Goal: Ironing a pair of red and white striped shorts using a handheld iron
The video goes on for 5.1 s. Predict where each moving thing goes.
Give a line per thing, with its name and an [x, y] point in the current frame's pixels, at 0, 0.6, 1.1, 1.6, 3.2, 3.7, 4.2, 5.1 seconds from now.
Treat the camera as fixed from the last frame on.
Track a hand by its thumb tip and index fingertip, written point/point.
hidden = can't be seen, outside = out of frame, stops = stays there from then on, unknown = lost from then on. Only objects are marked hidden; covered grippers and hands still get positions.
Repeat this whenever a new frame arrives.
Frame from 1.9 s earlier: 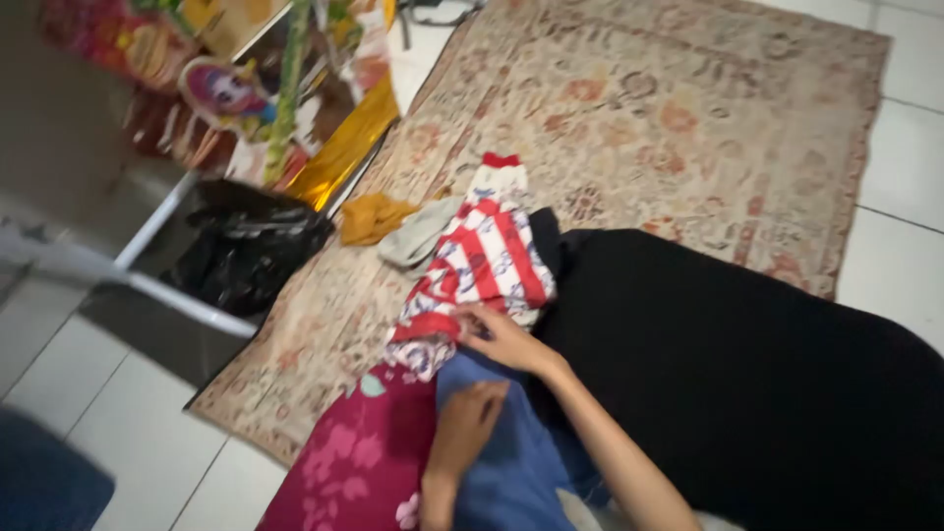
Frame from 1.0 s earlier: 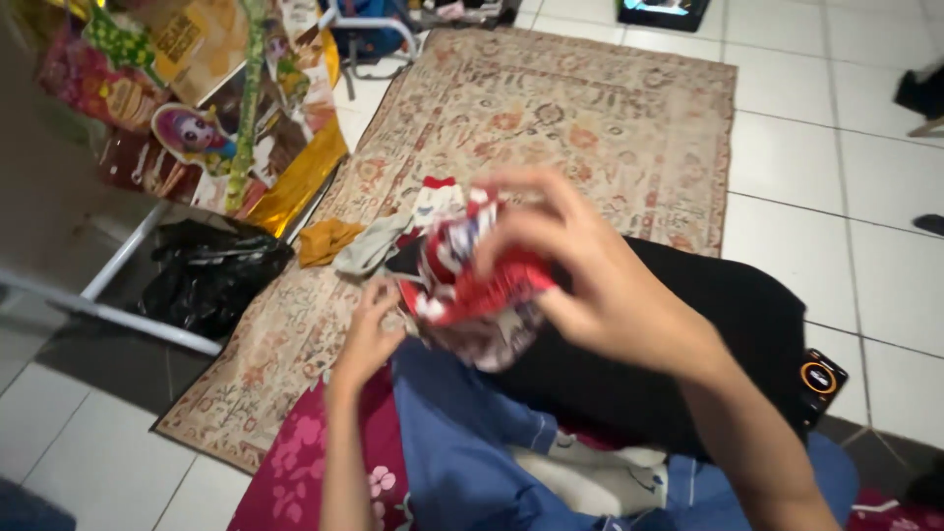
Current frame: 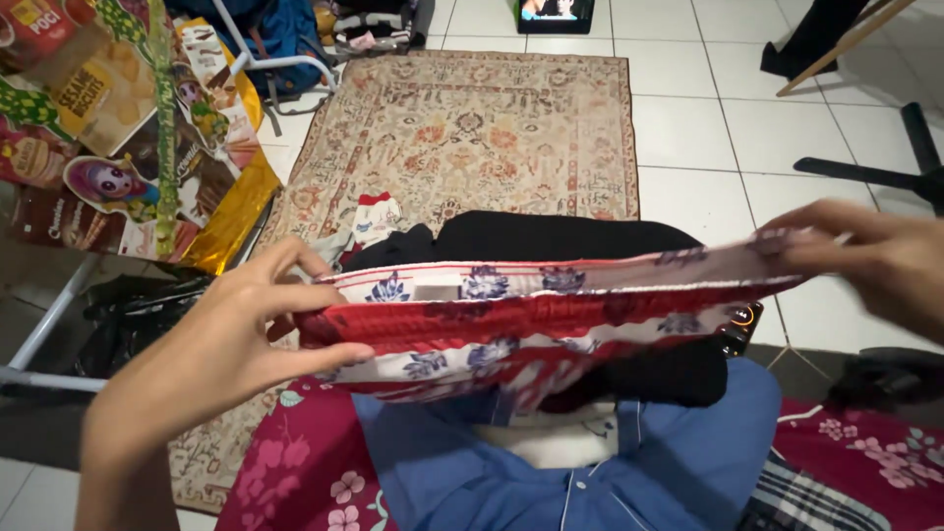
red and white striped shorts: [531, 339] [487, 385] [562, 296] [511, 290] [683, 282] [642, 411] [571, 324] [567, 320]
left hand: [359, 358]/[353, 336] [326, 180]/[340, 145] [398, 220]/[347, 233] [444, 138]/[461, 111] [393, 222]/[359, 198] [417, 359]/[390, 338] [497, 244]/[482, 218] [502, 320]/[485, 284]
right hand: [816, 249]/[768, 262] outside/[663, 505] [826, 202]/[793, 181] [784, 378]/[703, 328] unknown

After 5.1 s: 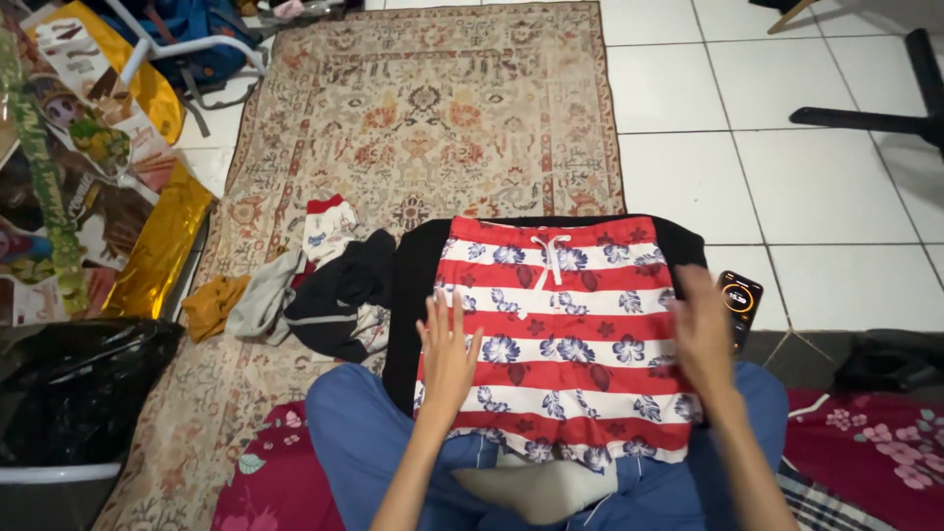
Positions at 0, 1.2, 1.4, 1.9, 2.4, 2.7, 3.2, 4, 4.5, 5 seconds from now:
black handheld iron: [892, 364] [879, 361] [936, 346] [639, 365] [617, 355] [615, 367] [615, 363] [601, 356] [609, 329] [615, 300]
left hand: [482, 332]/[458, 295] [443, 365]/[437, 334] [446, 365]/[441, 334] [460, 365]/[453, 331] [475, 315]/[464, 286] stops
right hand: [676, 301]/[687, 274] [896, 367]/[895, 375] outside [607, 338]/[631, 320] [583, 319]/[612, 307] [578, 350]/[596, 324] [576, 339]/[594, 321] [575, 348]/[590, 322] [575, 310]/[595, 291] [591, 270]/[617, 260]

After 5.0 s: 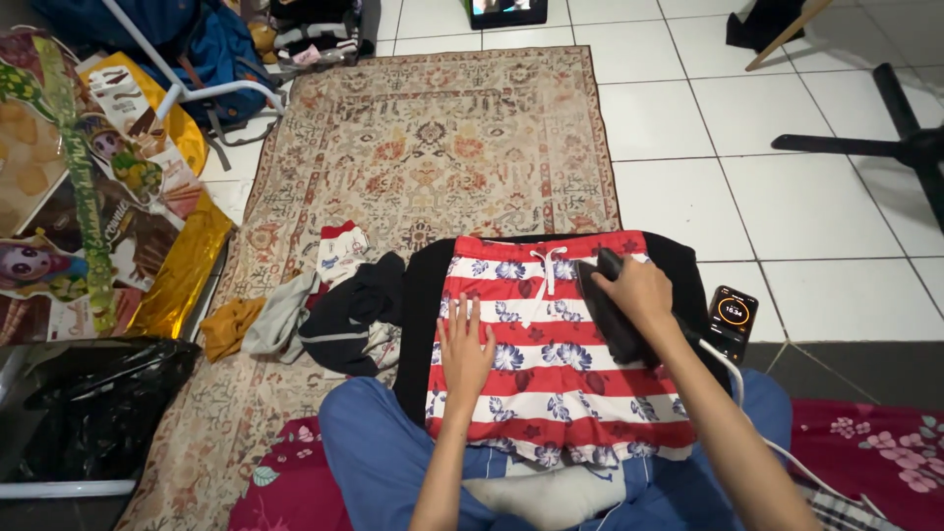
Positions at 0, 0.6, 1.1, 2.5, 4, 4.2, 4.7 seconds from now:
black handheld iron: [617, 307] [622, 339] [620, 382] [647, 344] [633, 330] [616, 371] [627, 311]
right hand: [593, 281]/[617, 272] [589, 316]/[609, 301] [586, 365]/[600, 341] [614, 317]/[639, 313] [596, 313]/[618, 301] [587, 369]/[593, 341] [593, 286]/[618, 279]

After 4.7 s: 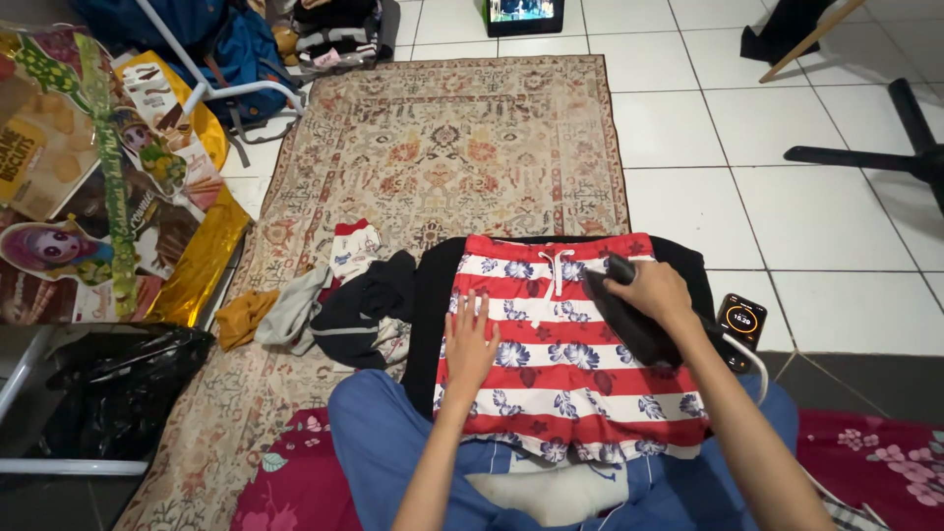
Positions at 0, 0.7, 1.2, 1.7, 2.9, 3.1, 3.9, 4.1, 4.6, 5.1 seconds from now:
black handheld iron: [634, 313] [621, 304] [613, 329] [613, 366] [640, 324] [635, 328] [614, 333] [605, 354] [613, 308] [592, 318]
left hand: [495, 326]/[487, 294] [494, 327]/[488, 296] [494, 327]/[490, 296] [494, 328]/[488, 295] [493, 327]/[489, 295] [493, 327]/[488, 295] [492, 327]/[488, 295] [493, 327]/[488, 295] [471, 346]/[466, 317] [467, 349]/[464, 320]
right hand: [602, 287]/[627, 282] [588, 282]/[612, 273] [581, 319]/[595, 299] [579, 361]/[591, 341] [609, 296]/[632, 286] [601, 314]/[619, 298] [586, 328]/[599, 308] [579, 357]/[581, 329] [578, 297]/[593, 281] [561, 316]/[571, 294]

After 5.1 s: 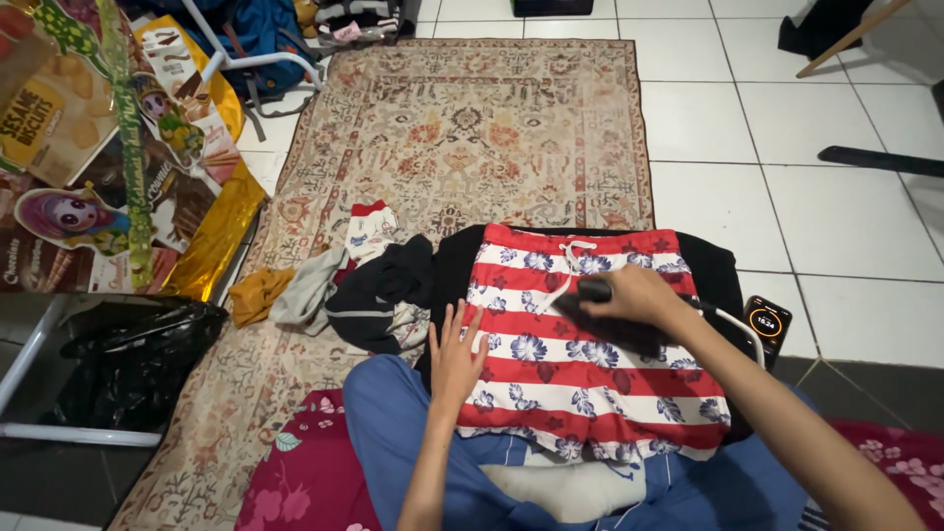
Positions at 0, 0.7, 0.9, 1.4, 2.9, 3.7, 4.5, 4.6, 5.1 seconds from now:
black handheld iron: [617, 314] [590, 338] [581, 304] [574, 341] [618, 327] [643, 317] [660, 319] [650, 334] [647, 321]
right hand: [585, 311]/[595, 289] [562, 343]/[565, 317] [555, 299]/[566, 279] [550, 347]/[549, 321] [588, 324]/[597, 304] [608, 301]/[625, 290] [631, 291]/[657, 290] [619, 317]/[637, 305] [620, 295]/[646, 286]

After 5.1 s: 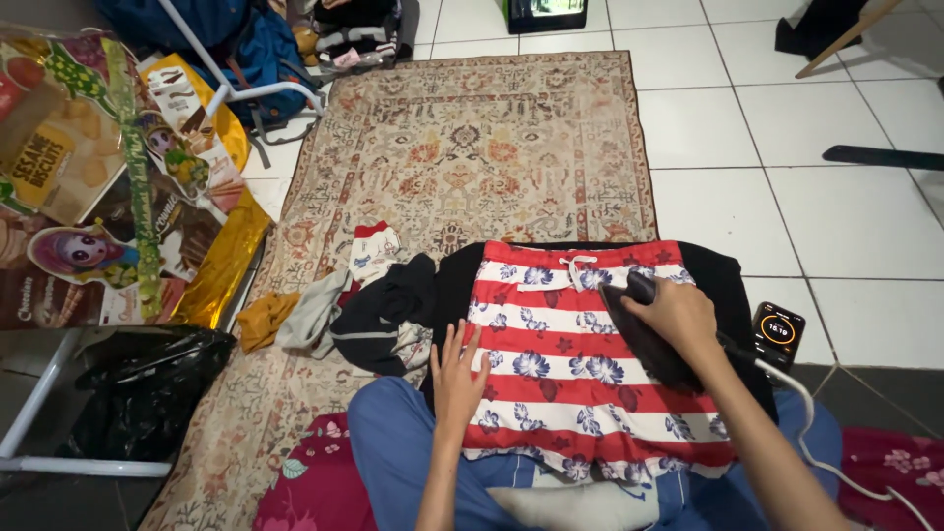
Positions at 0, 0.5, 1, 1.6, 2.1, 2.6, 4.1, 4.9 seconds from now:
black handheld iron: [651, 330] [626, 361] [611, 320] [569, 304] [562, 338] [553, 323] [539, 323] [541, 311]
left hand: [485, 357]/[481, 327] [484, 358]/[481, 326] [486, 358]/[483, 327] [486, 358]/[481, 327] [476, 354]/[470, 323] [455, 415]/[433, 405] [465, 433]/[465, 435] [465, 436]/[463, 431]
right hand: [621, 306]/[648, 295] [602, 364]/[607, 332] [580, 313]/[599, 288] [541, 301]/[558, 276] [539, 356]/[535, 320] [516, 320]/[536, 301] [506, 324]/[525, 298] [506, 304]/[531, 280]

